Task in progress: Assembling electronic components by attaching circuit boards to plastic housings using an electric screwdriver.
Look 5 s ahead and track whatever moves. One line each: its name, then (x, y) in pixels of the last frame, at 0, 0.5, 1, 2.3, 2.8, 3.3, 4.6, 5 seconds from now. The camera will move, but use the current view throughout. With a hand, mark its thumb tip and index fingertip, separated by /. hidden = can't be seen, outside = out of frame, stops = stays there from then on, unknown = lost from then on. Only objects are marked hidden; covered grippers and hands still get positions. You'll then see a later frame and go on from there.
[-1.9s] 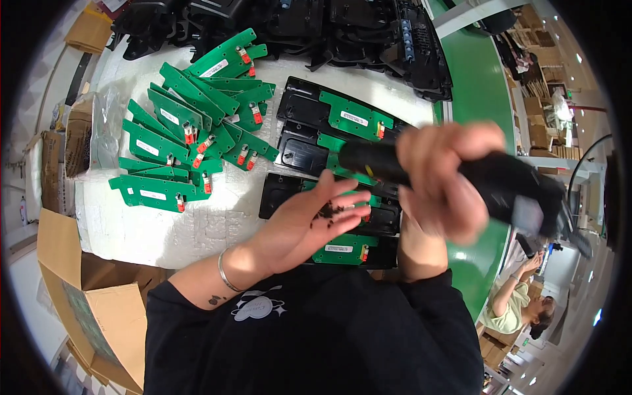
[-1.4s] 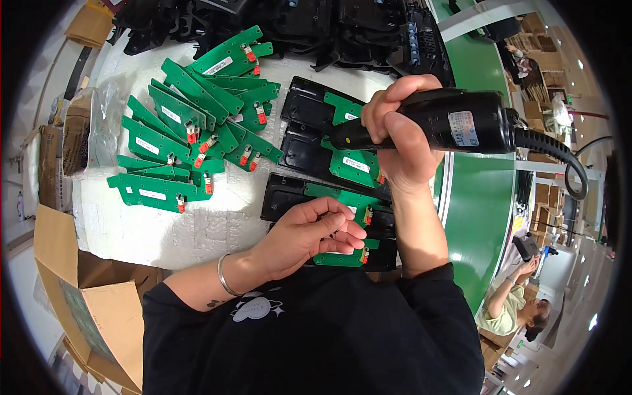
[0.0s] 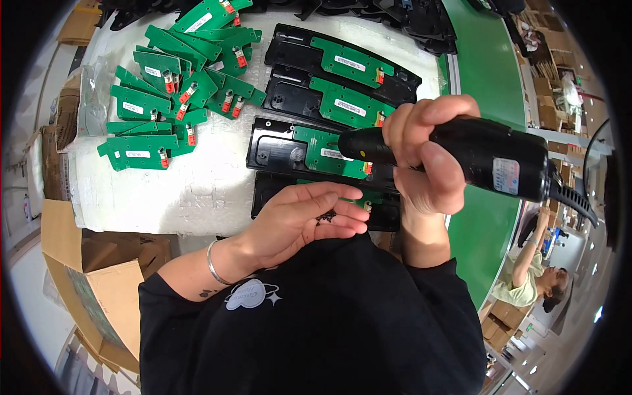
black electric screwdriver: (446, 152) (439, 160) (449, 152) (446, 126) (476, 159) (489, 265) (447, 191) (476, 280)
handful of small black screws: (326, 215) hidden hidden (324, 196) hidden hidden hidden hidden
left hand: (334, 190)/(356, 195) (329, 178)/(346, 189) (322, 169)/(331, 167) (344, 194)/(350, 202) (281, 139)/(300, 138) (280, 150)/(302, 137) (323, 198)/(334, 193) (346, 194)/(360, 195)
right hand: (431, 147)/(431, 106) (399, 157)/(407, 116) (418, 156)/(428, 124) (392, 121)/(405, 92) (439, 165)/(463, 146) (464, 298)/(488, 274) (398, 188)/(415, 160) (479, 340)/(510, 315)

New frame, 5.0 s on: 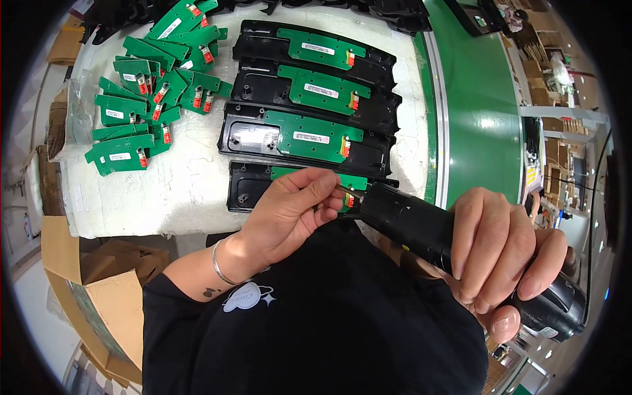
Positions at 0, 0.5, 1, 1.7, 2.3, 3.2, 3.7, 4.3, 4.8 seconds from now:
black electric screwdriver: (474, 252) (455, 161) (446, 162) (483, 234) (452, 128) (491, 221) (465, 120) (369, 53) (509, 222)
handful of small black screws: hidden (329, 222) (326, 222) (329, 214) (331, 208) (318, 193) (330, 204) hidden hidden
left hand: (321, 176)/(337, 177) (339, 196)/(362, 199) (337, 195)/(358, 207) (330, 172)/(347, 171) (337, 184)/(360, 187) (322, 158)/(337, 158) (339, 170)/(364, 182) (297, 168)/(307, 170) (273, 134)/(290, 130)
right hand: (486, 330)/(524, 293) (443, 160)/(445, 117) (413, 159)/(420, 124) (505, 310)/(537, 269) (434, 123)/(431, 81) (517, 287)/(549, 245) (448, 111)/(446, 71) (339, 86)/(356, 68) (491, 241)/(506, 195)

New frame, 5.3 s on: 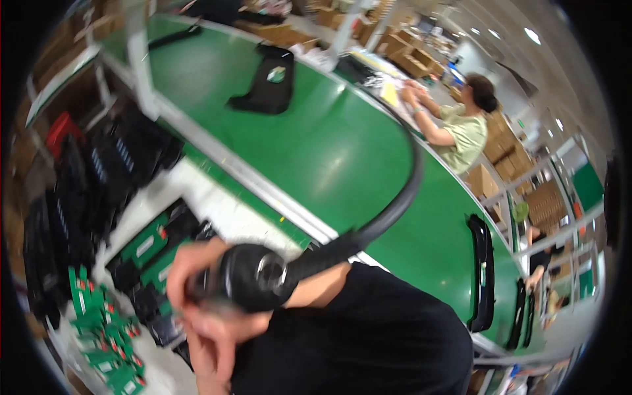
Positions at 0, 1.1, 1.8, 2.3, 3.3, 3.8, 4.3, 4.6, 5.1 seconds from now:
black electric screwdriver: (242, 279) (211, 207) (265, 276) (172, 259) (150, 311) (183, 331) (169, 344) (122, 291) (119, 294)
handful of small black screws: hidden hidden hidden (231, 328) hidden hidden hidden (221, 341) (207, 345)
left hand: (195, 317)/(205, 295) (223, 316)/(228, 311) (190, 311)/(192, 289) (215, 315)/(231, 300) (195, 328)/(210, 322) (188, 330)/(192, 325) (180, 329)/(189, 322) (201, 330)/(218, 315) (212, 336)/(218, 333)
right hand: (196, 320)/(181, 301) (188, 248)/(183, 235) (213, 331)/(185, 305) (161, 284)/(141, 263) (151, 324)/(138, 304) (193, 370)/(165, 338) (186, 374)/(152, 353) (118, 298)/(104, 282) (119, 306)/(106, 295)

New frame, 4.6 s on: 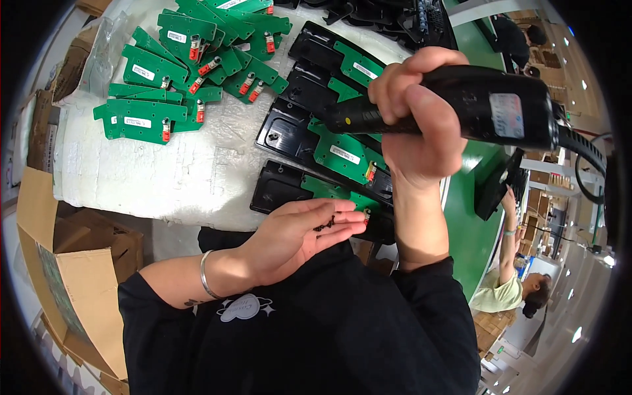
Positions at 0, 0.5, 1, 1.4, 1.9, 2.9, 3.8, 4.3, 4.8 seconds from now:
black electric screwdriver: (444, 107) (420, 92) (489, 254) (461, 273) (450, 225) (441, 199) (466, 275) (460, 277) (434, 208)
handful of small black screws: (325, 224) (311, 213) (322, 225) (329, 232) (337, 240) hidden hidden hidden (323, 250)
left hand: (328, 196)/(353, 203) (340, 216)/(345, 220) (325, 189)/(339, 188) (348, 235)/(364, 221) (351, 222)/(366, 225) (335, 221)/(349, 220) (320, 200)/(336, 198) (326, 202)/(337, 208) (331, 231)/(351, 231)
right hand: (416, 91)/(418, 58) (371, 82)/(369, 52) (519, 324)/(551, 284) (480, 332)/(515, 297) (445, 233)/(462, 194) (435, 200)/(439, 149) (487, 334)/(517, 305) (477, 334)/(509, 305) (443, 221)/(452, 169)

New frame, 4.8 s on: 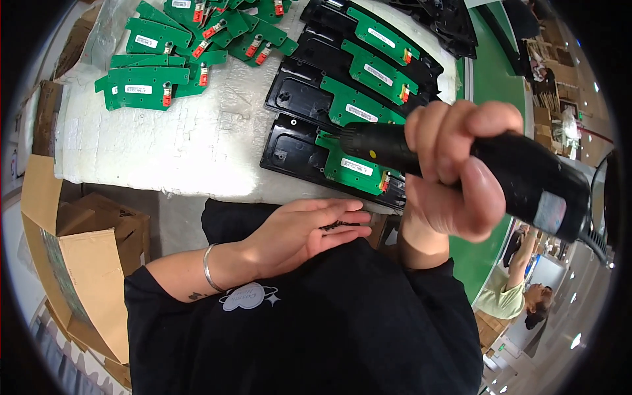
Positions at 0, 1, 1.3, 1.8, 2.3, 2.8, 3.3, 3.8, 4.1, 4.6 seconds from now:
black electric screwdriver: (466, 166) (485, 225) (477, 258) (458, 215) (450, 212) (440, 204) (483, 253) (486, 221) (480, 168) (474, 145)
handful of small black screws: (333, 225) hidden hidden (328, 232) (313, 209) (318, 211) (332, 213) (345, 214) (352, 215) (339, 195)
left hand: (342, 203)/(364, 206) (327, 185)/(339, 188) (325, 174)/(337, 177) (339, 209)/(360, 213) (342, 211)/(346, 221) (351, 212)/(357, 213) (340, 188)/(352, 192) (366, 200)/(381, 209) (364, 191)/(380, 198) (369, 193)/(373, 206)
right hand: (476, 183)/(484, 120) (504, 291)/(547, 236) (503, 335)/(539, 297) (443, 237)/(473, 187) (416, 242)/(446, 191) (407, 242)/(441, 196) (501, 330)/(535, 294) (498, 265)/(529, 228) (485, 177)/(496, 129) (470, 146)/(468, 99)

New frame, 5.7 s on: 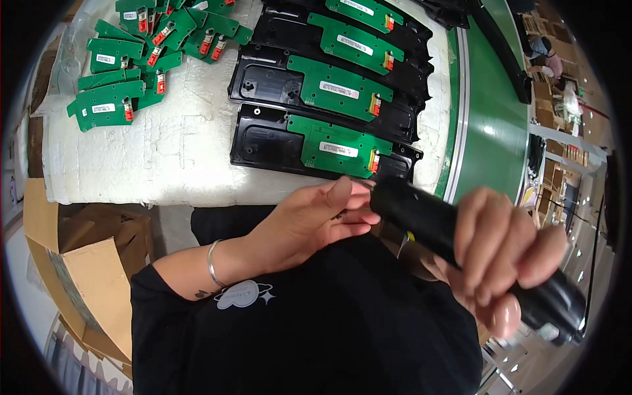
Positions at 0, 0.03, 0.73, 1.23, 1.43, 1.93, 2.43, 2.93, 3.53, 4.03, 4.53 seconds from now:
black electric screwdriver: (478, 247) (477, 239) (465, 212) (489, 273) (487, 270) (490, 185) (487, 170) (499, 260) (496, 166) (494, 148) (499, 266)
handful of small black screws: (339, 214) (337, 217) (306, 204) (331, 209) (342, 211) (343, 228) (326, 199) hidden hidden (329, 199) hidden
left hand: (339, 180)/(362, 190) (345, 182)/(369, 194) (344, 207)/(349, 212) (346, 175)/(357, 185) (351, 178)/(369, 192) (362, 201)/(370, 218) (361, 201)/(368, 199) (357, 177)/(366, 184) (352, 196)/(369, 198) (361, 203)/(366, 205) (354, 176)/(366, 184)
right hand: (498, 312)/(534, 265) (496, 297)/(529, 248) (441, 235)/(471, 189) (500, 347)/(534, 315) (502, 330)/(535, 301) (491, 189)/(505, 146) (482, 169)/(483, 123) (515, 334)/(547, 302) (497, 168)/(505, 119) (483, 139)/(479, 98) (510, 345)/(543, 311)

